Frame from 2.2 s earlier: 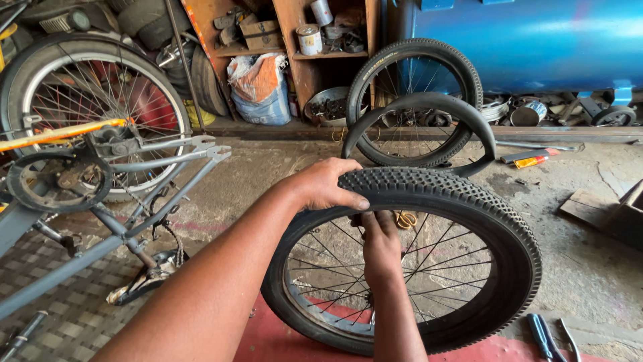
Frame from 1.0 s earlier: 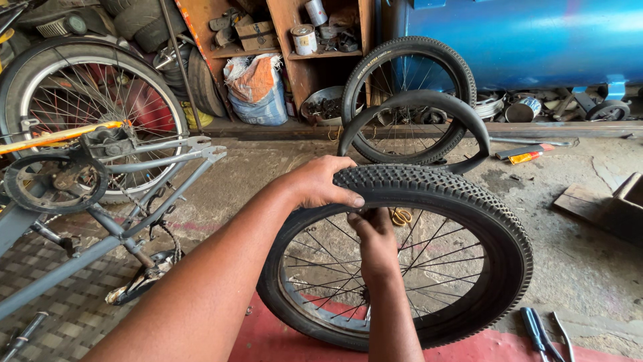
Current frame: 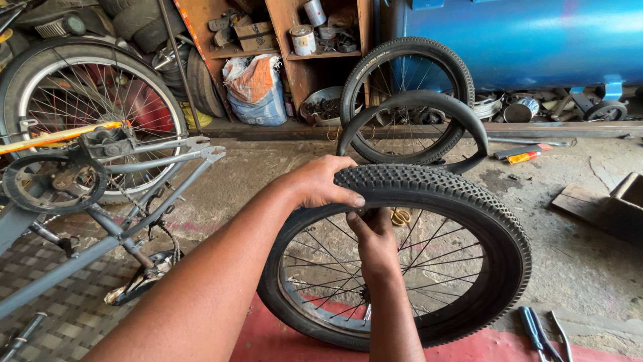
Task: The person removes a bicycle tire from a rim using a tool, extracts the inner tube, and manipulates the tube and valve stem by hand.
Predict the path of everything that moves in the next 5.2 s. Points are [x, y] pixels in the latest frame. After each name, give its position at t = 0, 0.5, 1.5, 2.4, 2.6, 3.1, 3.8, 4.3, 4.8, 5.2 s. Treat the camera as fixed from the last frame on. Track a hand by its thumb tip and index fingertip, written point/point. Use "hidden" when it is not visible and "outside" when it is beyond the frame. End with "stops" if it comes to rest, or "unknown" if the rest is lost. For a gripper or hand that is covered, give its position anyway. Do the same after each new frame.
bicycle wheel with knobby black tire: [395, 257] [394, 257] [393, 254] [391, 252] [390, 251] [388, 253] [385, 253] [384, 270] stops
left hand: [358, 207]/[358, 178] [358, 203]/[357, 180] [359, 198]/[358, 173] [359, 191]/[356, 168] [358, 192]/[355, 168] [357, 194]/[353, 168] [356, 194]/[353, 169] [357, 216]/[354, 183] [354, 224]/[348, 186] [354, 222]/[348, 184]
right hand: [355, 210]/[359, 195] [359, 209]/[355, 200] [361, 205]/[356, 199] [354, 200]/[355, 194] [356, 199]/[353, 193] [357, 201]/[351, 195] [361, 218]/[373, 206] [369, 219]/[354, 218] [356, 227]/[351, 218] [358, 223]/[350, 220]

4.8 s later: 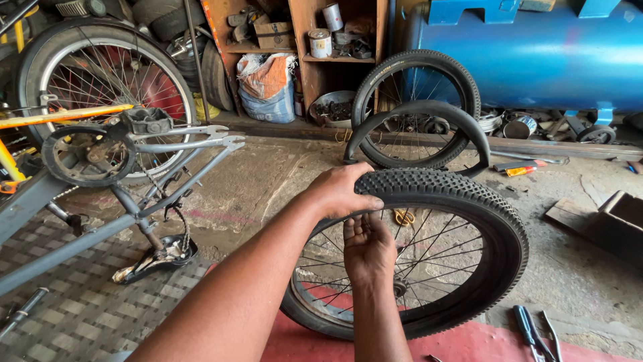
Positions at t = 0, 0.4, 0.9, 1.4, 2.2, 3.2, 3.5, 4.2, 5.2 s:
bicycle wheel with knobby black tire: [404, 254] [404, 253] [402, 252] [336, 215] [309, 239] [337, 207] [341, 210] [327, 208] [320, 208]
left hand: [379, 207]/[373, 175] [379, 206]/[372, 173] [375, 204]/[370, 174] [326, 174]/[315, 156] [301, 157]/[299, 183] [318, 163]/[336, 184] [330, 170]/[340, 180] [319, 170]/[333, 180] [315, 173]/[323, 179]
right hand: [376, 214]/[372, 205] [378, 210]/[370, 207] [382, 214]/[371, 209] [443, 250]/[436, 244] [312, 159]/[316, 188] [339, 178]/[344, 186] [340, 186]/[354, 191] [323, 179]/[324, 184] [335, 180]/[319, 191]

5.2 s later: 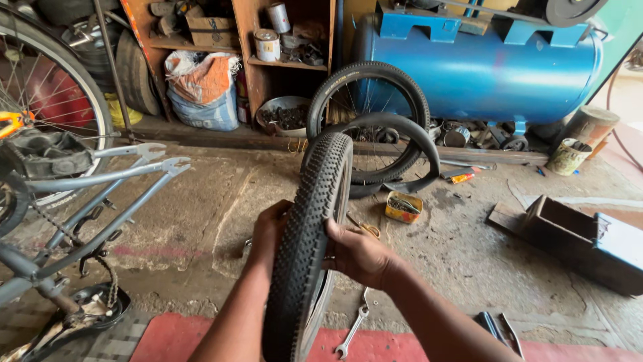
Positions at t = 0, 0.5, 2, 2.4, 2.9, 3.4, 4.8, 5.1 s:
bicycle wheel with knobby black tire: [309, 251] [312, 246] [309, 271] [317, 262] [303, 256] [315, 267] [321, 266] [329, 264]
deflated black inner tube: hidden hidden [346, 292] [347, 312] [386, 260] [372, 270] [383, 283] [389, 274]
left hand: [296, 207]/[306, 213] [302, 199]/[310, 205] [298, 225]/[299, 228] [331, 182]/[302, 158] [270, 204]/[247, 172] [289, 229]/[284, 194] [339, 222]/[312, 196] [317, 205]/[288, 178]
right hand: [331, 220]/[307, 232] [328, 237]/[326, 237] [359, 207]/[357, 199] [320, 205]/[323, 196] [409, 254]/[416, 245] [363, 204]/[368, 206] [370, 215]/[380, 210] [330, 221]/[333, 204]

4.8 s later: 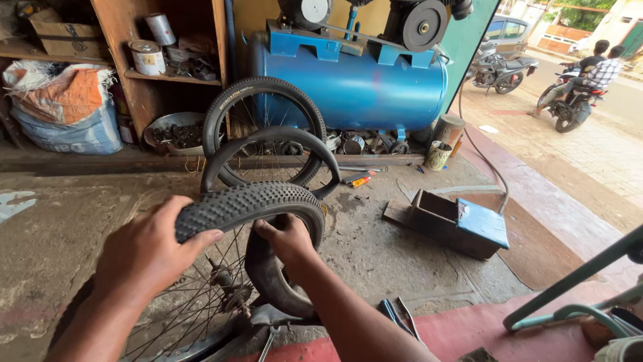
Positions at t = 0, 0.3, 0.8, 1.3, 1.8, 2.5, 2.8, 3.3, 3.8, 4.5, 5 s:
bicycle wheel with knobby black tire: [201, 282] [210, 278] [177, 280] [189, 281] [184, 271] [204, 279] [179, 274] [164, 276] [198, 281] [178, 289] [154, 313]
deflated black inner tube: [273, 287] [275, 276] [307, 269] [276, 283] [254, 278] [275, 301] [253, 283] [291, 275] [277, 300] [317, 256] [299, 275]
left hand: [216, 234]/[187, 211] [189, 220]/[158, 195] [143, 217]/[111, 193] [192, 235]/[158, 215] [177, 215]/[157, 180] [205, 233]/[174, 209] [194, 205]/[167, 173] [104, 211]/[81, 188] [209, 226]/[181, 211] [153, 219]/[122, 203] [146, 239]/[128, 211]
right hand: [254, 223]/[268, 217] [209, 234]/[216, 217] [324, 270]/[327, 266] [261, 216]/[267, 217] [208, 232]/[213, 231] [261, 219]/[267, 216] [195, 219]/[199, 216] [300, 266]/[298, 254] [264, 222]/[273, 230] [358, 166]/[367, 163] [203, 217]/[199, 232]

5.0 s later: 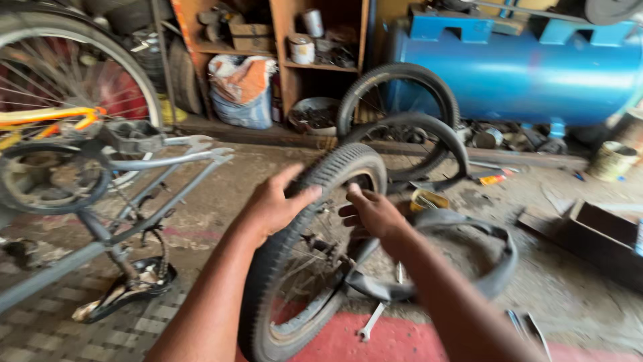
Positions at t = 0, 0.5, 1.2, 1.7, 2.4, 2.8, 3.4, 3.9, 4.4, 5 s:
bicycle wheel with knobby black tire: [313, 251] [319, 249] [318, 235] [317, 240] [321, 230] [327, 223] [330, 225] [335, 222] [326, 225] [312, 235]
left hand: [318, 192]/[303, 170] [293, 175]/[305, 186] [263, 157]/[287, 169] [267, 179]/[284, 208] [265, 170]/[287, 204] [278, 175]/[289, 199] [288, 168]/[294, 171] [294, 173]/[305, 175] [289, 188]/[296, 177] [295, 194]/[294, 177]
right hand: [354, 185]/[346, 198] [368, 197]/[340, 183] [329, 205]/[322, 200] [325, 196]/[311, 194] [365, 167]/[354, 165] [341, 177]/[326, 173] [253, 300]/[250, 291] [324, 200]/[317, 194] [273, 256]/[262, 246] [351, 177]/[337, 166]

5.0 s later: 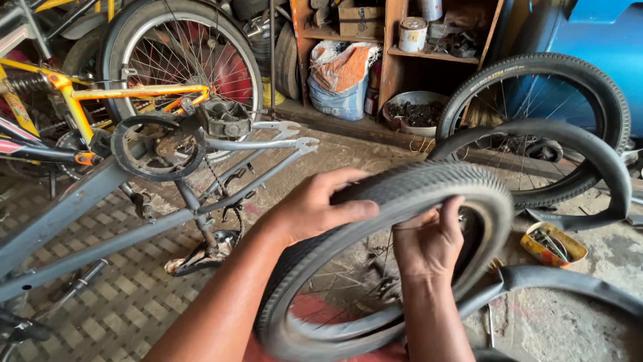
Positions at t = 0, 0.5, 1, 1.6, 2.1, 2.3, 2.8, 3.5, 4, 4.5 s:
bicycle wheel with knobby black tire: [385, 261] [370, 267] [284, 234] [232, 227] [209, 225] stops
deflated black inner tube: [543, 322] [543, 322] [543, 322] [531, 330] [612, 255] [545, 199] [453, 232] [250, 279] [301, 217] [303, 189]
left hand: [372, 211]/[372, 186] [380, 229]/[364, 189] [258, 180]/[246, 141] [219, 187]/[179, 146] [327, 196]/[309, 161] [368, 215]/[321, 148] [291, 179]/[292, 194] [330, 236]/[326, 218] [302, 195]/[300, 165] [311, 212]/[313, 178]
right hand: [449, 198]/[430, 180] [289, 334]/[278, 322] [364, 300]/[369, 290] [444, 295]/[460, 292] outside outside outside [352, 175]/[351, 156] [395, 271]/[395, 258] [389, 288]/[388, 288]

